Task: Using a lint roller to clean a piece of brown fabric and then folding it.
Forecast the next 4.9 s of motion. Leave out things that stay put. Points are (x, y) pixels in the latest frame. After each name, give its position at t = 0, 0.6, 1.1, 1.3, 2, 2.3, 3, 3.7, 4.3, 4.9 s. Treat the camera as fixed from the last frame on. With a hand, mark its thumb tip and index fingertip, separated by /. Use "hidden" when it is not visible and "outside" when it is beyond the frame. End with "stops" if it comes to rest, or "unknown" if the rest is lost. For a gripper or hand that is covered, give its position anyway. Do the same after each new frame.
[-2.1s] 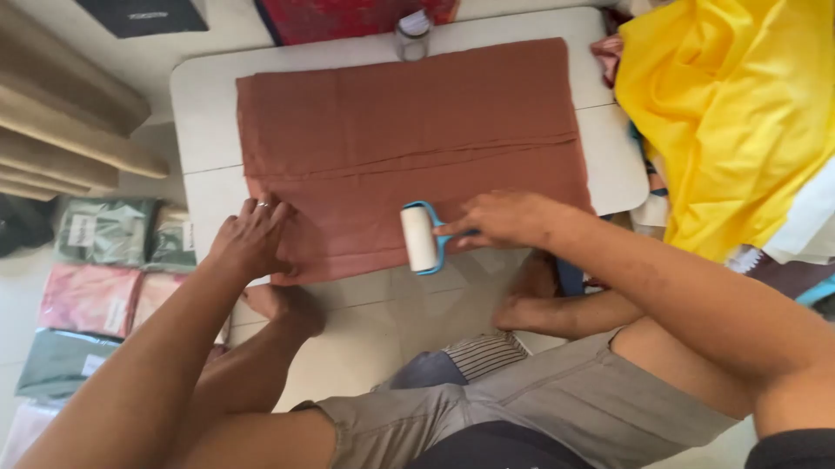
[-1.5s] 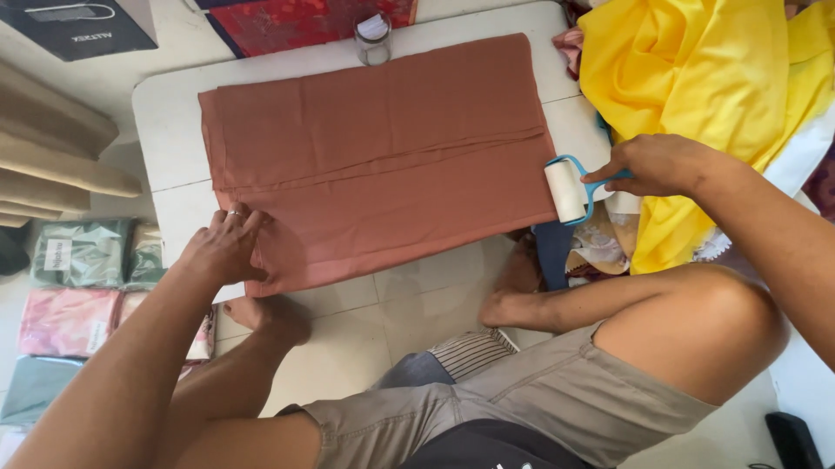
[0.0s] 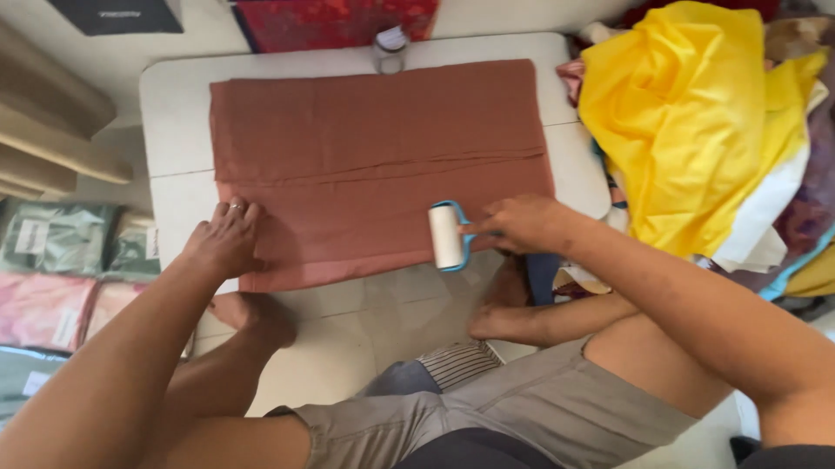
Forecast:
blue-handled lint roller: (454, 234) (550, 210) (546, 204) (545, 170) (500, 169) (497, 217) (242, 224) (227, 224) (266, 273) (377, 246)
left hand: (266, 267)/(251, 218) (278, 229)/(266, 200) (274, 215)/(264, 175) (285, 237)/(271, 199) (295, 251)/(280, 216) (274, 231)/(263, 191) (190, 217)/(169, 182) (185, 214)/(162, 180) (234, 223)/(229, 188) (292, 251)/(297, 218)
right hand: (496, 243)/(466, 235) (577, 220)/(570, 208) (577, 216)/(581, 217) (571, 190)/(569, 178) (507, 186)/(511, 166) (522, 235)/(510, 211) (280, 229)/(250, 215) (262, 226)/(237, 214) (300, 277)/(274, 265) (415, 238)/(397, 220)

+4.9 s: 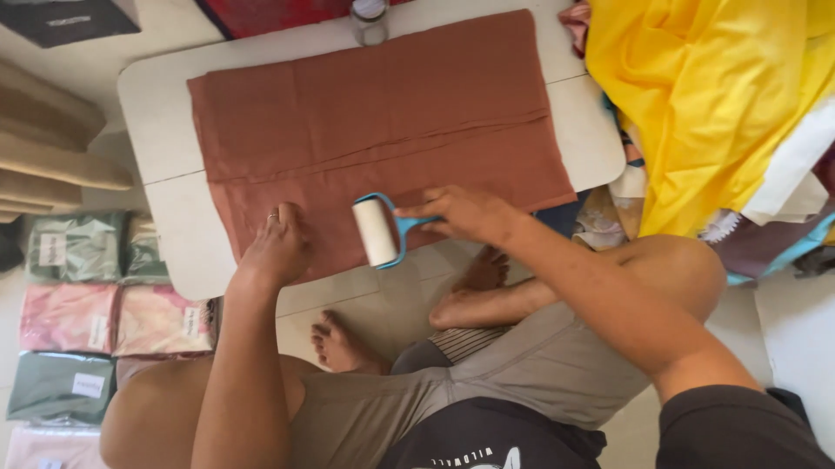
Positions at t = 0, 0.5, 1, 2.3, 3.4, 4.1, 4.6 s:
brown fabric: (378, 143) (378, 143) (378, 143) (397, 160) (386, 130) (393, 123) (384, 128)
blue-handled lint roller: (385, 229) (581, 188) outside hidden outside stops
left hand: (301, 239)/(302, 206) (333, 254)/(332, 205) (316, 277)/(301, 211) (265, 289)/(268, 288) (195, 116)/(207, 115) (211, 102)/(215, 108) (247, 117)/(249, 122)
right hand: (423, 219)/(403, 201) (622, 152)/(618, 111) outside (579, 216)/(567, 209) (529, 54)/(528, 53) (529, 36)/(525, 37) (470, 44)/(479, 15)

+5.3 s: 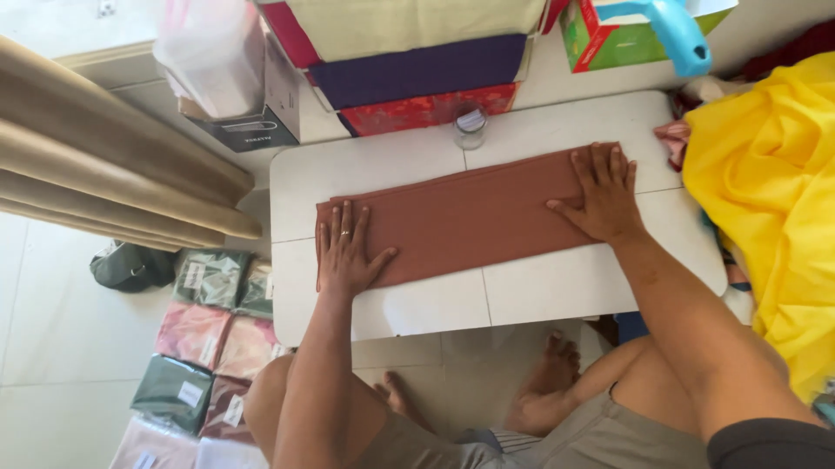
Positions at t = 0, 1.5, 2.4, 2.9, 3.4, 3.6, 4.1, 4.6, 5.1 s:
blue-handled lint roller: (660, 18) (515, 204) (590, 164) (587, 187) (590, 185) (592, 165) (540, 169) (537, 162) (536, 159)
left hand: (395, 248)/(365, 210) (416, 273)/(412, 215) stops
right hand: (552, 208)/(574, 155) (555, 195)/(537, 192) (615, 175)/(608, 164) (620, 190)/(624, 186) (625, 190)/(625, 179) (622, 171)/(619, 157) (564, 181)/(555, 175) (558, 175)/(553, 163) (563, 171)/(551, 156)

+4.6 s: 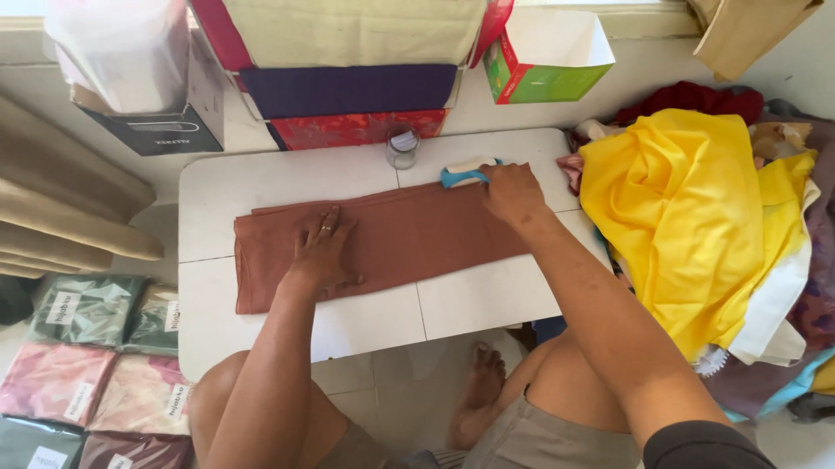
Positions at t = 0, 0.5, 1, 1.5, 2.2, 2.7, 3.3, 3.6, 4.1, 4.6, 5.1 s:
blue-handled lint roller: (470, 173) (469, 170) (406, 219) (508, 193) (464, 248) (548, 220) (527, 196) (522, 176) (525, 169) (476, 230) (468, 233)
left hand: (355, 280)/(351, 223) (354, 278)/(350, 222) (354, 270)/(349, 224) (352, 274)/(348, 224) (351, 267)/(339, 223) (307, 300)/(300, 264) (298, 304)/(288, 270) (297, 303)/(285, 270) (291, 301)/(286, 268) (283, 309)/(279, 269) (261, 298)/(265, 276)
right hand: (489, 183)/(484, 173) (493, 181)/(483, 168) (439, 219)/(417, 204) (545, 186)/(532, 183) (494, 242)/(478, 235) (578, 221)/(568, 208) (549, 193)/(548, 185) (545, 179)/(540, 166) (541, 179)/(541, 162) (512, 231)/(501, 221) (516, 233)/(485, 220)

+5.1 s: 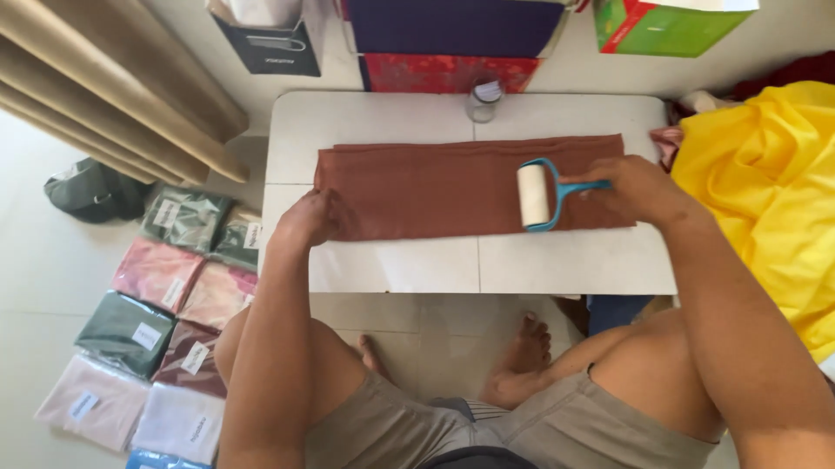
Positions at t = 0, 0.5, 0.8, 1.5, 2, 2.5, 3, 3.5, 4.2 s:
blue-handled lint roller: (541, 194) (355, 204) (349, 210) (457, 165) (346, 169) (296, 149) (395, 181) (604, 151) (581, 163)
left hand: (328, 230)/(334, 210) (307, 200)/(308, 185) (306, 199)/(307, 181) (306, 188)/(306, 184) (297, 187)/(298, 183) (301, 155)/(293, 142) (349, 177)/(347, 165) (366, 198)/(361, 171) (383, 219)/(382, 178)
right hand: (594, 201)/(562, 183) (386, 205)/(366, 200) (373, 209)/(355, 206) (494, 161)/(472, 152) (370, 162)/(354, 159) (327, 157)/(317, 158) (435, 167)/(418, 161) (619, 140)/(604, 133) (611, 166)/(606, 160)

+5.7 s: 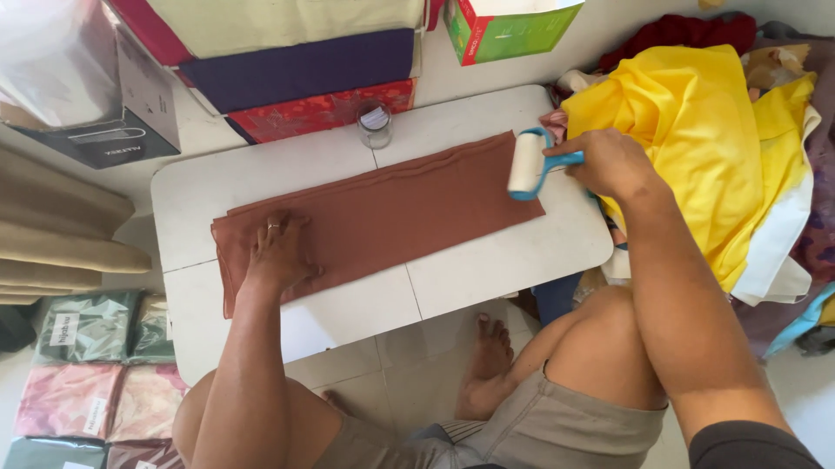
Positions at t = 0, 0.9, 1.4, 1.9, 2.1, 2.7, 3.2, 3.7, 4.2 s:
blue-handled lint roller: (534, 163) (468, 161) (432, 186) (455, 184) (387, 204) (197, 235) (305, 265) (273, 283) (485, 197)
left hand: (317, 273)/(305, 224) (313, 264)/(301, 223) (318, 267)/(299, 221) (285, 257)/(287, 215) (270, 245)/(249, 220) (207, 255)/(170, 227) (217, 259)/(180, 230) (248, 272)/(225, 232) (271, 278)/(250, 241)
right hand: (570, 172)/(549, 155) (489, 170)/(480, 158) (461, 172)/(442, 175) (501, 180)/(474, 169) (418, 194)/(403, 192) (233, 237)/(220, 240) (346, 261)/(329, 266) (318, 279)/(294, 277) (525, 199)/(508, 188)

